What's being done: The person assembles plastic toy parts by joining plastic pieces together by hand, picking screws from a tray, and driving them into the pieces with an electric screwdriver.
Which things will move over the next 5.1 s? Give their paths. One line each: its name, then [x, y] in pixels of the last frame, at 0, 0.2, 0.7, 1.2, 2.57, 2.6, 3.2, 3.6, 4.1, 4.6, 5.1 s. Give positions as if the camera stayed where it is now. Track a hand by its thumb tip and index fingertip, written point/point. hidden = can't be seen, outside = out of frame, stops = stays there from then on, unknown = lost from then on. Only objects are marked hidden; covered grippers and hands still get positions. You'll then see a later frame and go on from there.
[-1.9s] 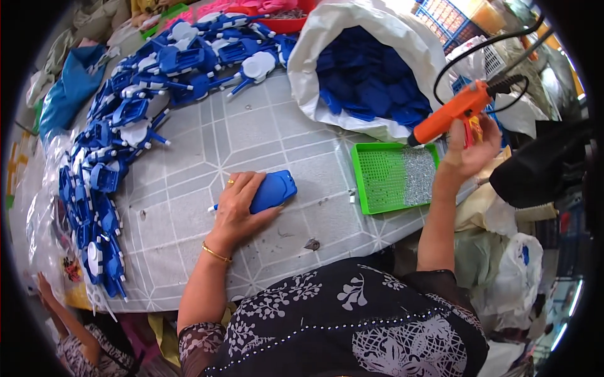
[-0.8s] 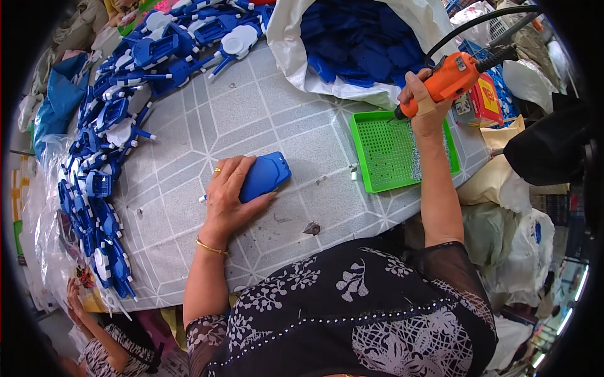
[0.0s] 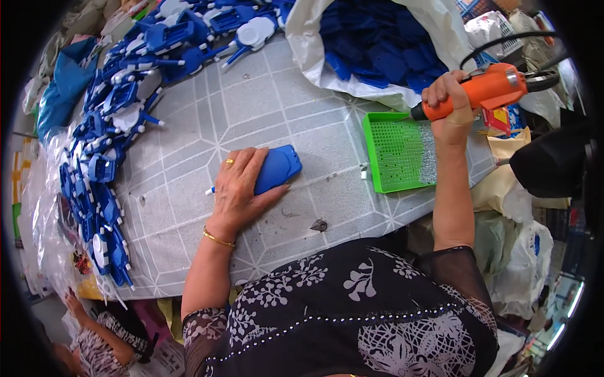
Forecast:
orange electric screwdriver: [472, 93] [432, 84] [320, 90] [315, 98] [410, 71] [412, 67] [472, 86] stops
blue toy walkie-talkie with white-tipped antenna: [267, 172] [264, 167] [264, 167] [265, 167] [178, 323] [186, 324] hidden hidden hidden hidden hidden
blue toy walkie-talkie with plain blue antenna: hidden hidden hidden hidden hidden hidden hidden [130, 180] [255, 199] [261, 205] [261, 205]
blue plastic battery cover: hidden hidden hidden hidden hidden hidden hidden hidden hidden [304, 132] [280, 163]
left hand: [281, 187]/[267, 150] [279, 182]/[264, 148] [281, 183]/[265, 148] [281, 183]/[264, 147] [187, 316]/[163, 322] [192, 315]/[170, 321] [112, 154]/[89, 161] [141, 178]/[124, 167] [250, 184]/[229, 174] [266, 145]/[277, 135] [260, 151]/[269, 159]
right hand: [443, 76]/[451, 84] [402, 73]/[412, 85] [295, 101]/[318, 98] [291, 109]/[310, 104] [380, 58]/[382, 54] [381, 60]/[384, 54] [423, 117]/[435, 97] [385, 85]/[386, 68] [385, 63]/[387, 52] [316, 152]/[308, 106] [296, 183]/[276, 125]

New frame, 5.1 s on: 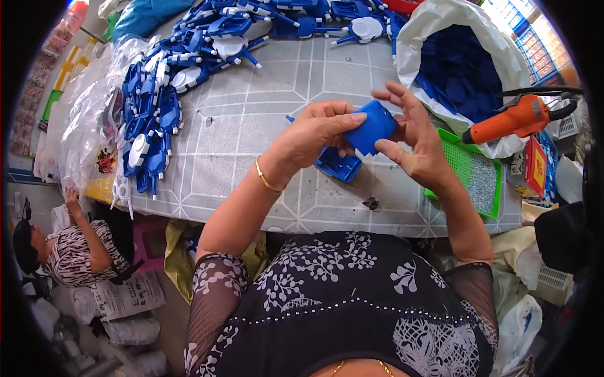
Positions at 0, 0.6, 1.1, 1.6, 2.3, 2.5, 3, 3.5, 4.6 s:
orange electric screwdriver: [508, 121] [508, 121] [508, 121] [508, 121] [518, 109] [508, 130] [502, 142] [499, 145] [485, 123]
blue toy walkie-talkie with plain blue antenna: [333, 160] [330, 156] [331, 151] [341, 151] [371, 147] [366, 150] stops
blue plastic battery cover: [370, 127] [360, 150] [354, 153] [355, 152] [384, 148] [378, 152] stops
left hand: [359, 110]/[360, 122] [328, 179]/[332, 127] [337, 174]/[333, 135] [343, 176]/[342, 134] [376, 169]/[374, 133] [367, 172]/[368, 134] [364, 172]/[368, 134] [365, 172]/[369, 133] [371, 173]/[373, 137]
right hand: [377, 148]/[379, 97] [365, 172]/[365, 136] [361, 175]/[356, 144] [364, 172]/[351, 143] [502, 100]/[504, 89] [480, 116]/[488, 104] [467, 129]/[476, 128] [464, 131]/[472, 133] [443, 113]/[454, 115]

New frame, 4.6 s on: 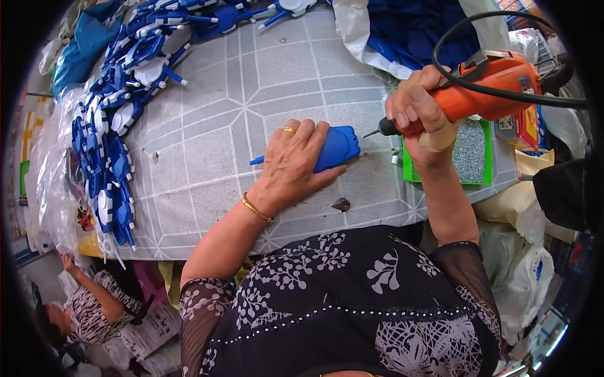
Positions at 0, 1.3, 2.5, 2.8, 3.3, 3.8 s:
orange electric screwdriver: [467, 92] [432, 93] [517, 109] stops
blue toy walkie-talkie with white-tipped antenna: hidden hidden [146, 144] [222, 148] [247, 158] [239, 159]
blue plastic battery cover: hidden hidden hidden hidden [406, 32] [292, 131]
left hand: [335, 169]/[327, 127] [331, 167]/[322, 124] [151, 151]/[144, 153] [235, 165]/[228, 164] [303, 141]/[292, 118] [286, 132]/[293, 137]
right hand: [407, 92]/[423, 89] [380, 104]/[392, 93] [399, 122]/[399, 104] [400, 56]/[404, 44] [415, 34]/[410, 32] [305, 162]/[297, 101]

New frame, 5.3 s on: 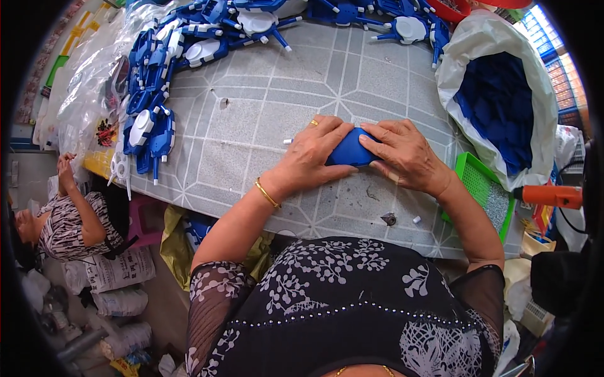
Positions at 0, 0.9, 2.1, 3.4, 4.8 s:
orange electric screwdriver: [551, 196] [559, 157] [539, 162] [543, 157] [534, 169]
blue toy walkie-talkie with white-tipped antenna: [343, 147] [406, 157] [401, 157] [407, 157] [320, 142]
blue plastic battery cover: [359, 147] [413, 158] [407, 160] [414, 160] [342, 134]
left hand: [350, 170]/[353, 126] [397, 174]/[406, 140] [387, 176]/[402, 141] [398, 179]/[409, 141] [333, 167]/[327, 120]
right hand: [379, 165]/[362, 139] [521, 135]/[523, 118] [488, 131]/[494, 132] [473, 132]/[476, 138] [515, 145]/[517, 132]

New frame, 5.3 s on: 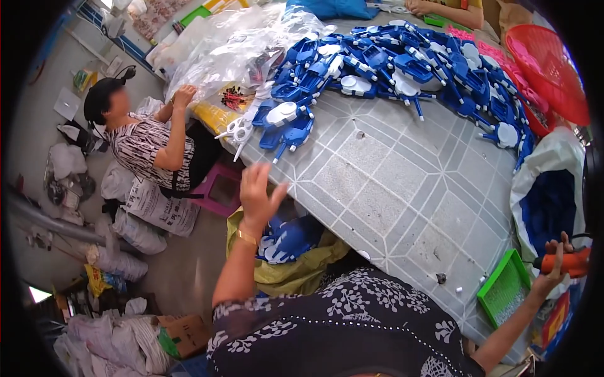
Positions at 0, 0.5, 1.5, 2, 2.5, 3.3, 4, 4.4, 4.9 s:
orange electric screwdriver: [564, 262] [566, 276] stops
blue toy walkie-talkie with white-tipped antenna: [282, 114] [288, 108] [444, 230] [444, 230] [444, 242] [451, 249] [451, 243] stops
blue plastic battery cover: hidden hidden [532, 205] [478, 207] [471, 234] [468, 253] [461, 251] stops
left hand: [288, 183]/[271, 163] [292, 116]/[282, 102] [448, 213]/[439, 193] [475, 192]/[474, 177] [431, 245]/[436, 220] [427, 265]/[454, 233] [437, 260]/[457, 231] stops
right hand: [560, 252]/[564, 243] [526, 278]/[529, 284] [540, 210]/[540, 203] [470, 233]/[488, 205] [470, 248]/[476, 232] [465, 271]/[479, 247] [461, 271]/[468, 245] stops

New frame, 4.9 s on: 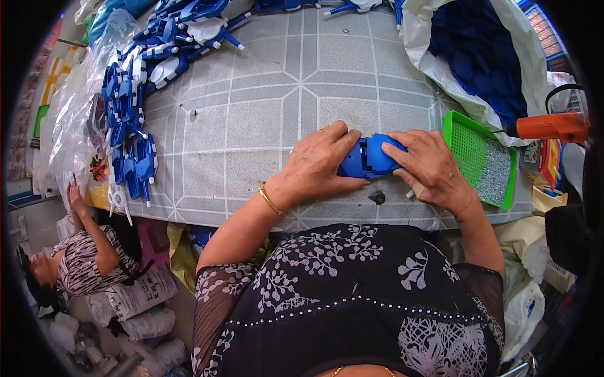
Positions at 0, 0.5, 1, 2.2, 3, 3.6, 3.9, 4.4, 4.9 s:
orange electric screwdriver: [550, 126] [550, 126] [550, 126] [550, 126] [550, 126] [549, 133] [544, 139] [540, 141] [542, 146]
blue plastic battery cover: [384, 154] [379, 154] [379, 153] [373, 155] [366, 146] stops
left hand: [360, 183]/[360, 139] [359, 181]/[356, 139] [359, 179]/[355, 137] [364, 179]/[362, 133] [354, 169]/[350, 126] [352, 167]/[353, 125] stops
right hand: [401, 175]/[386, 147] [399, 176]/[381, 149] [397, 173]/[380, 147] [387, 175]/[369, 146] [535, 190]/[542, 183] [520, 112]/[526, 105] [518, 113]/[518, 118] [512, 114]/[515, 123] [516, 119]/[517, 131]

